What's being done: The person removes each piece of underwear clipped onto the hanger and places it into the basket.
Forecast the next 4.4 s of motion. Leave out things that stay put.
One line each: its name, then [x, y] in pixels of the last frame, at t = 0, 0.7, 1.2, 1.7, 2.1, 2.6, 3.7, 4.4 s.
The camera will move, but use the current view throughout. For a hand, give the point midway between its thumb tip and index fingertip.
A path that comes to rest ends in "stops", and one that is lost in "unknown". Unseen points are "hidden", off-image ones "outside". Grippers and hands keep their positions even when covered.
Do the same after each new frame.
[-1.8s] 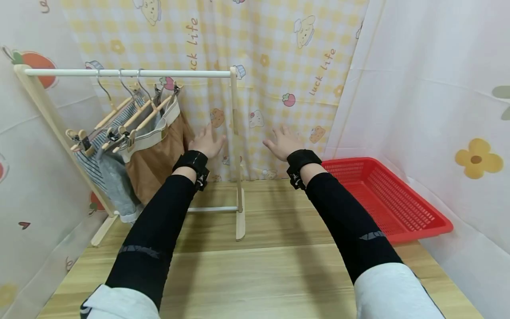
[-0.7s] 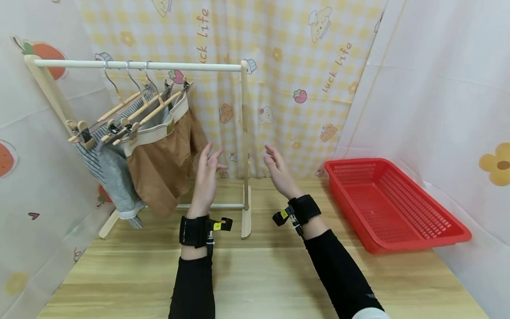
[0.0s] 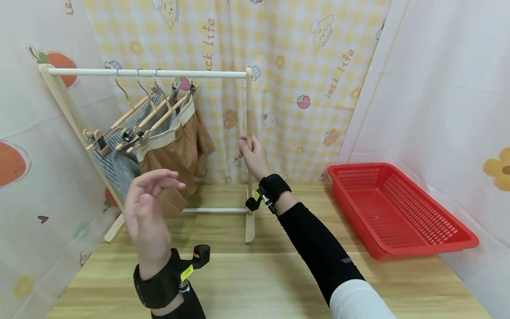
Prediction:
brown boxer briefs with cream waistband: [175, 155] [175, 155] [175, 155] [175, 155] [192, 157] [192, 162] [207, 156] [208, 153]
wooden clip hanger: [168, 113] [168, 113] [168, 113] [168, 113] [176, 111] [174, 112] [194, 112] [197, 110]
left hand: [155, 182] [138, 186] [143, 167] [136, 158] [168, 140] [176, 133] [175, 127] [178, 122]

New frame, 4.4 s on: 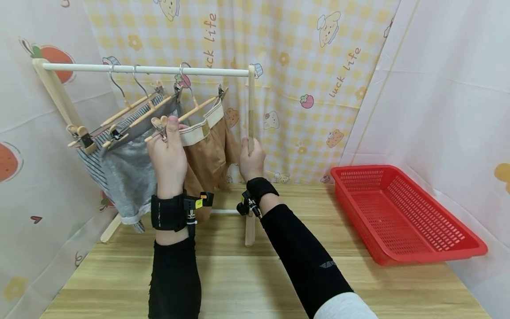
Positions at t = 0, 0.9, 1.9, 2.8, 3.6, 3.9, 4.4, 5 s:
brown boxer briefs with cream waistband: [207, 155] [202, 154] [199, 178] [193, 195] [192, 195] [193, 193] [192, 195] [198, 199]
wooden clip hanger: [196, 109] [188, 107] [185, 134] [181, 148] [180, 149] [181, 147] [182, 149] [193, 152]
left hand: [177, 121] [165, 123] [161, 156] [151, 174] [150, 179] [149, 178] [151, 180] [157, 184]
right hand: [241, 143] [241, 143] [241, 144] [241, 142] [274, 157] [304, 162] [307, 163] [302, 163]

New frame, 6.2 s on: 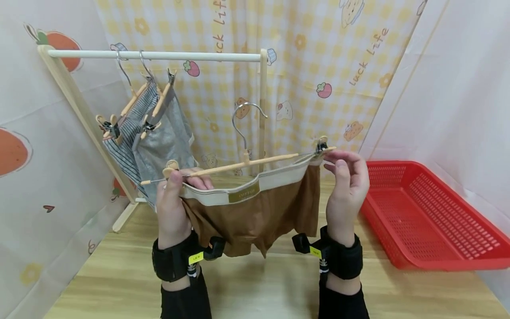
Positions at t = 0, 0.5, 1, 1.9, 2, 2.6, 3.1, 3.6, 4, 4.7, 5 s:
brown boxer briefs with cream waistband: [253, 213] [260, 218] [259, 220] [260, 220] [261, 219] [266, 216] [268, 221] [271, 226] [274, 222] stops
wooden clip hanger: [246, 163] [255, 171] [253, 172] [255, 175] [256, 174] [261, 174] [267, 177] [271, 180] [276, 180] [281, 180] [285, 180]
left hand: [188, 181] [193, 185] [192, 183] [198, 180] [200, 178] [202, 178] [207, 181] [208, 181] [215, 178] [209, 174] [223, 176]
right hand: [334, 156] [342, 161] [338, 167] [335, 167] [336, 168] [342, 169] [335, 170] [343, 175] [352, 178] [357, 179] [357, 175]

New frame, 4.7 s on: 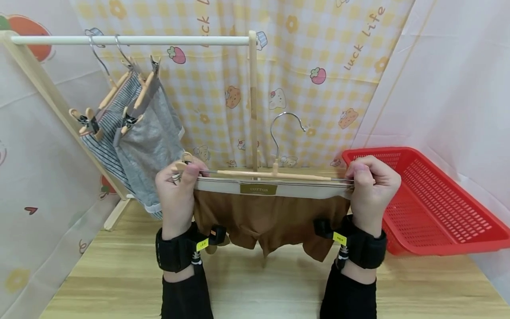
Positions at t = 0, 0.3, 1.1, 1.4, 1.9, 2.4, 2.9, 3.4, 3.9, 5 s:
left hand: [198, 170] [214, 171] [195, 171] [196, 172] [194, 165] [189, 164] [186, 164] stops
right hand: [354, 170] [354, 166] [354, 165] [353, 164] [347, 162] [349, 166] [345, 167] [344, 168] [343, 172] [345, 166]

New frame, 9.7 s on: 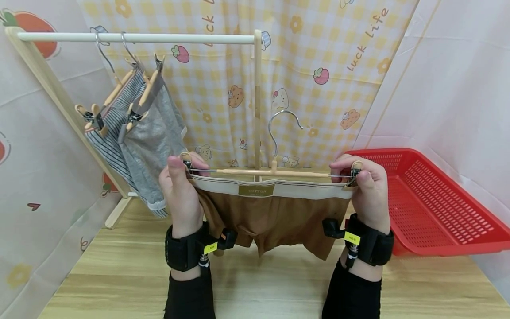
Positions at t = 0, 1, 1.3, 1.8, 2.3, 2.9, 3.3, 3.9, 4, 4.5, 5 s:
brown boxer briefs with cream waistband: [267, 215] [268, 213] [269, 214] [269, 213] [268, 212] [268, 213] [268, 215] [225, 239] [227, 240] stops

